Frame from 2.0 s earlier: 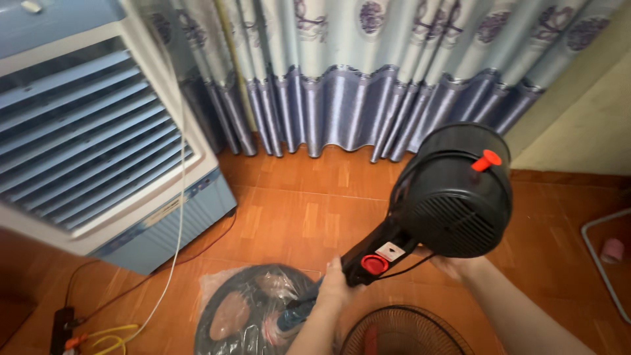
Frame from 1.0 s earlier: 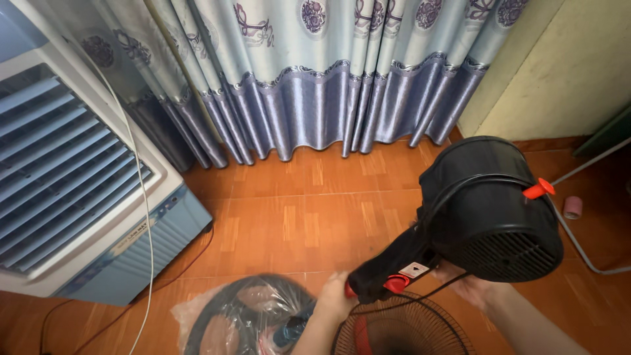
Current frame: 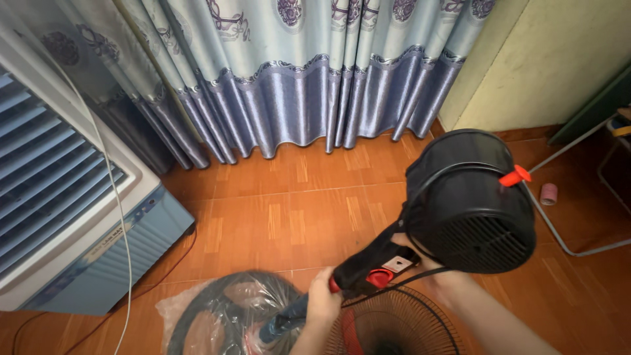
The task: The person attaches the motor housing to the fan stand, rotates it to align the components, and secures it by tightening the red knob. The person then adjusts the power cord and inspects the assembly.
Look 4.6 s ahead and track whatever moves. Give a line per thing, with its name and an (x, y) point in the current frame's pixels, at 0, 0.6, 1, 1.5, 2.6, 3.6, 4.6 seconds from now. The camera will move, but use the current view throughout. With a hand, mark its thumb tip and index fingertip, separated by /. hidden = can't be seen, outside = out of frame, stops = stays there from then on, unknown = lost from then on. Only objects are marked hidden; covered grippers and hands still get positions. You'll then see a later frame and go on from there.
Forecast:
black fan motor housing: (463, 205) (418, 220) (376, 214) (348, 221) (291, 193) (293, 185) (264, 203)
left hand: (339, 288)/(340, 267) (314, 296)/(336, 302) (293, 287)/(308, 296) (275, 297)/(287, 300) (258, 292)/(263, 281) (258, 292)/(269, 282) (247, 306)/(264, 297)
right hand: (428, 239)/(413, 231) (390, 246)/(379, 236) (337, 229)/(332, 218) (300, 225)/(300, 213) (266, 235)/(274, 219) (271, 227)/(280, 207) (242, 255)/(251, 226)

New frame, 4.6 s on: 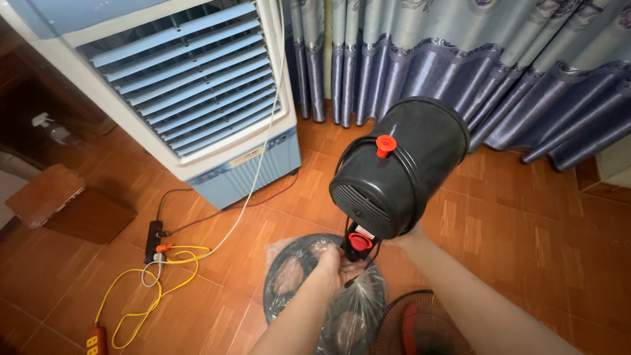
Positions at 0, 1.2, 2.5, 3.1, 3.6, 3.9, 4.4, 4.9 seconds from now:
black fan motor housing: (396, 173) (327, 175) (328, 176) (325, 185) (325, 208) (321, 215) (259, 275) (259, 275)
left hand: (343, 251)/(357, 252) (313, 251)/(324, 249) (323, 260)/(314, 252) (323, 263)/(311, 251) (331, 261)/(329, 239) (327, 270)/(332, 251) (240, 207)/(280, 199) (139, 282)/(228, 260)
right hand: (369, 208)/(378, 188) (323, 204)/(338, 191) (330, 237)/(332, 206) (325, 239)/(328, 216) (329, 248)/(331, 217) (323, 248)/(327, 221) (394, 264)/(382, 223) outside/(394, 317)

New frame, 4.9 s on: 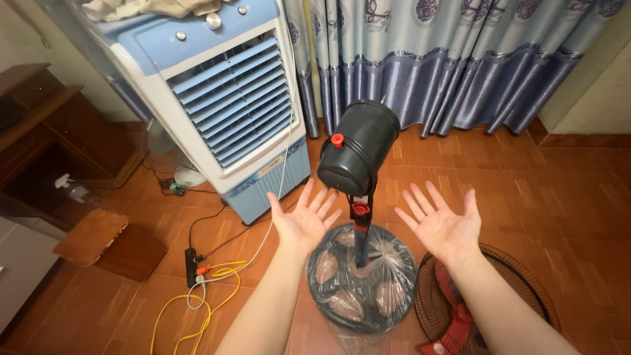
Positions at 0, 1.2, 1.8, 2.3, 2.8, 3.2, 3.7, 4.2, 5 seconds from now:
left hand: (267, 192)/(313, 179) (271, 170)/(320, 162) (270, 173)/(324, 165) (267, 179)/(315, 174) (287, 177)/(336, 175) (287, 185)/(330, 187) (313, 185)/(349, 196) (305, 172)/(337, 180) (337, 176)/(352, 183)
right hand: (476, 189)/(427, 181) (434, 204)/(397, 199) (422, 216)/(390, 212) (428, 223)/(396, 218) (422, 234)/(393, 230) (411, 243)/(388, 243) (394, 239)/(381, 245) (384, 224)/(371, 226) (381, 219)/(375, 224)

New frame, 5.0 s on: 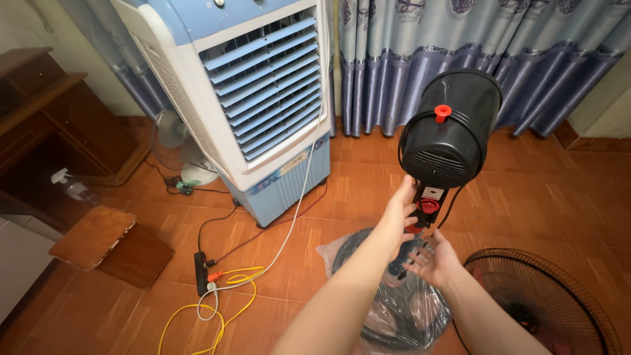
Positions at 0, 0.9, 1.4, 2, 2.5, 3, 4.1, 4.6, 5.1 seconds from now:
black fan motor housing: (449, 134) (448, 131) (452, 124) (444, 127) (453, 125) stops
left hand: (407, 178)/(410, 188) (384, 184)/(400, 192) (418, 190)/(422, 186) (391, 174)/(407, 189) (386, 180)/(410, 190) (408, 191)/(408, 194) (421, 201)/(410, 187) (418, 204)/(406, 193) (419, 205)/(408, 195)
right hand: (435, 229)/(423, 235) (433, 224)/(421, 222) (422, 222)/(413, 221) (419, 223)/(410, 223) (419, 221)/(407, 220) (421, 217)/(407, 216) (420, 225)/(406, 224) (418, 225)/(402, 221) (423, 229)/(403, 226)

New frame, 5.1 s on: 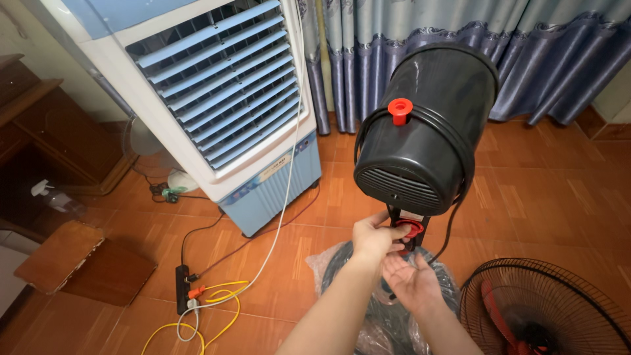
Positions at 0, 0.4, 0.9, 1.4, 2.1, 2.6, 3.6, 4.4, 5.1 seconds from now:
black fan motor housing: (424, 132) (422, 138) (420, 141) stops
left hand: (406, 228)/(395, 213) (403, 231)/(393, 214) (406, 234)/(390, 214) (403, 234)/(393, 216) (402, 234)/(392, 215) (420, 224)/(389, 206) (432, 214)/(409, 197) (430, 217)/(415, 213) (428, 217)/(411, 209)

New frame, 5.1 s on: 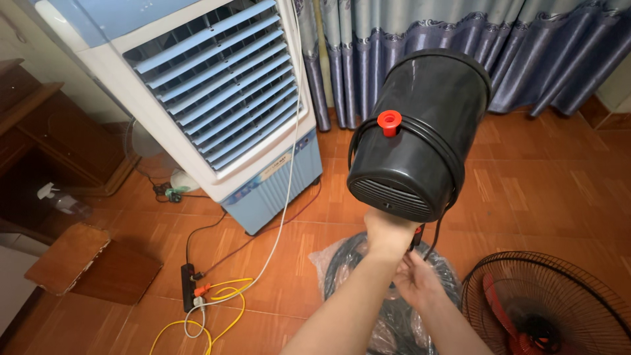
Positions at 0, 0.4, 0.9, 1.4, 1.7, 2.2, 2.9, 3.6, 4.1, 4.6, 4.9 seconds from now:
black fan motor housing: (418, 137) (416, 138) (416, 142) (418, 145) (416, 142) (412, 142) (409, 149) (414, 151) (416, 159) (415, 153) (415, 153)
left hand: (426, 210)/(409, 202) (423, 212)/(410, 208) (416, 210)/(405, 205) (418, 214)/(404, 203) (420, 207)/(401, 192) (402, 192)/(400, 178) (402, 200)/(396, 184) (372, 195)/(392, 179) (377, 202)/(394, 192) (378, 223)/(394, 219) (345, 220)/(384, 218)
right hand: (407, 247)/(399, 246) (405, 246)/(391, 245) (402, 250)/(392, 250) (408, 246)/(402, 250) (416, 249)/(396, 249) (407, 245)/(398, 245) (417, 255)/(395, 257) (410, 257)/(398, 260) (407, 255)/(403, 260) (445, 270)/(403, 268) (488, 279)/(439, 273)

